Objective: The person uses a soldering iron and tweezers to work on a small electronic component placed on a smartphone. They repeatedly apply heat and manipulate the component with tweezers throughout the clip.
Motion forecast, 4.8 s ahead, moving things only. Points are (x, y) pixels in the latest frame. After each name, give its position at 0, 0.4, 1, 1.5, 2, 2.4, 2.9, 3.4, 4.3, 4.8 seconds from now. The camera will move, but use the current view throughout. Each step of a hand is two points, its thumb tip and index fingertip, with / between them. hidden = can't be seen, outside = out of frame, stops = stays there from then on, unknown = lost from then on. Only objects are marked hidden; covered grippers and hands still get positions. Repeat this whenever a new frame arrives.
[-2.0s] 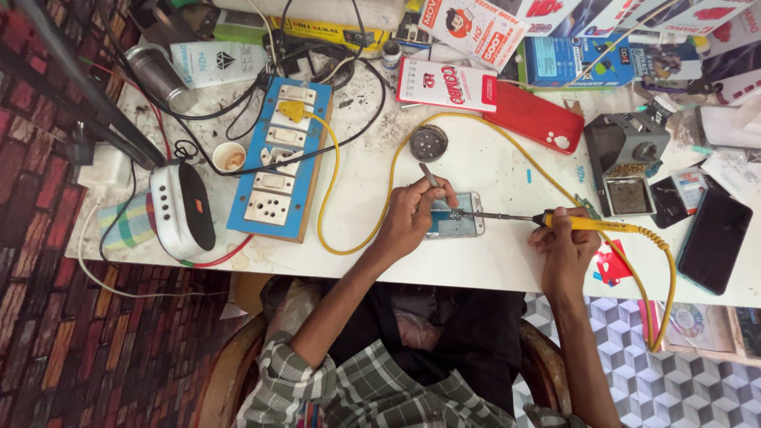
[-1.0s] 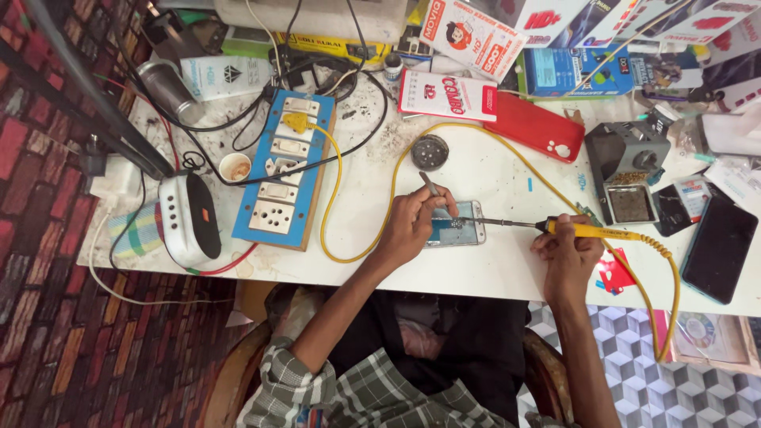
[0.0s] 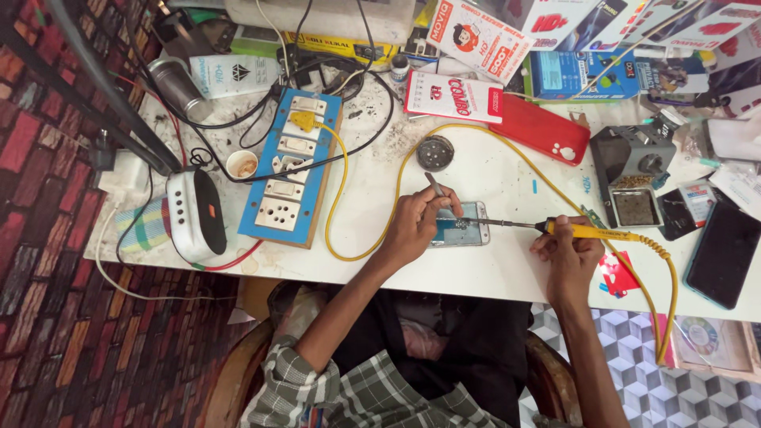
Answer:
yellow soldering iron: (553, 227) (562, 230) (554, 230) (594, 234) (602, 229) (586, 235) (565, 233) (555, 228) stops
right hand: (564, 215)/(555, 228) (574, 220)/(568, 229) (563, 219)/(555, 231) (614, 236)/(595, 227) (610, 223)/(598, 230) (599, 224)/(589, 229) (576, 219)/(571, 233) (565, 215)/(561, 230) (565, 214)/(564, 230) (571, 214)/(568, 228)

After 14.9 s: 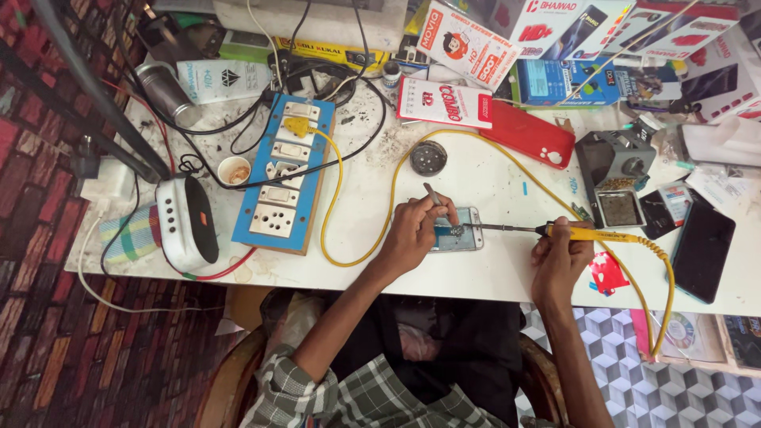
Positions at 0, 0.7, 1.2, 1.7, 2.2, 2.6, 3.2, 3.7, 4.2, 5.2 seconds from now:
yellow soldering iron: (552, 231) (545, 227) (554, 230) (544, 227) (555, 231) (571, 232) (561, 239) (541, 229) (535, 229) (537, 235)
metal tweezers: (439, 203) (438, 201) (436, 200) (436, 202) (438, 206) (435, 214) (424, 196) (428, 202) (434, 206) (429, 197)
left hand: (433, 212)/(451, 216) (436, 209)/(451, 217) (436, 208)/(448, 216) (436, 208)/(448, 216) (433, 213)/(448, 217) (436, 217)/(448, 216) (426, 202)/(436, 195) (431, 203)/(443, 201) stops
right hand: (564, 218)/(559, 234) (555, 216)/(550, 228) (568, 217)/(563, 231) (555, 216)/(548, 228) (569, 219)/(562, 232) (591, 227)/(573, 230) (581, 227)/(563, 232) (555, 218)/(542, 224) (542, 219)/(535, 226) (542, 227)/(535, 234)

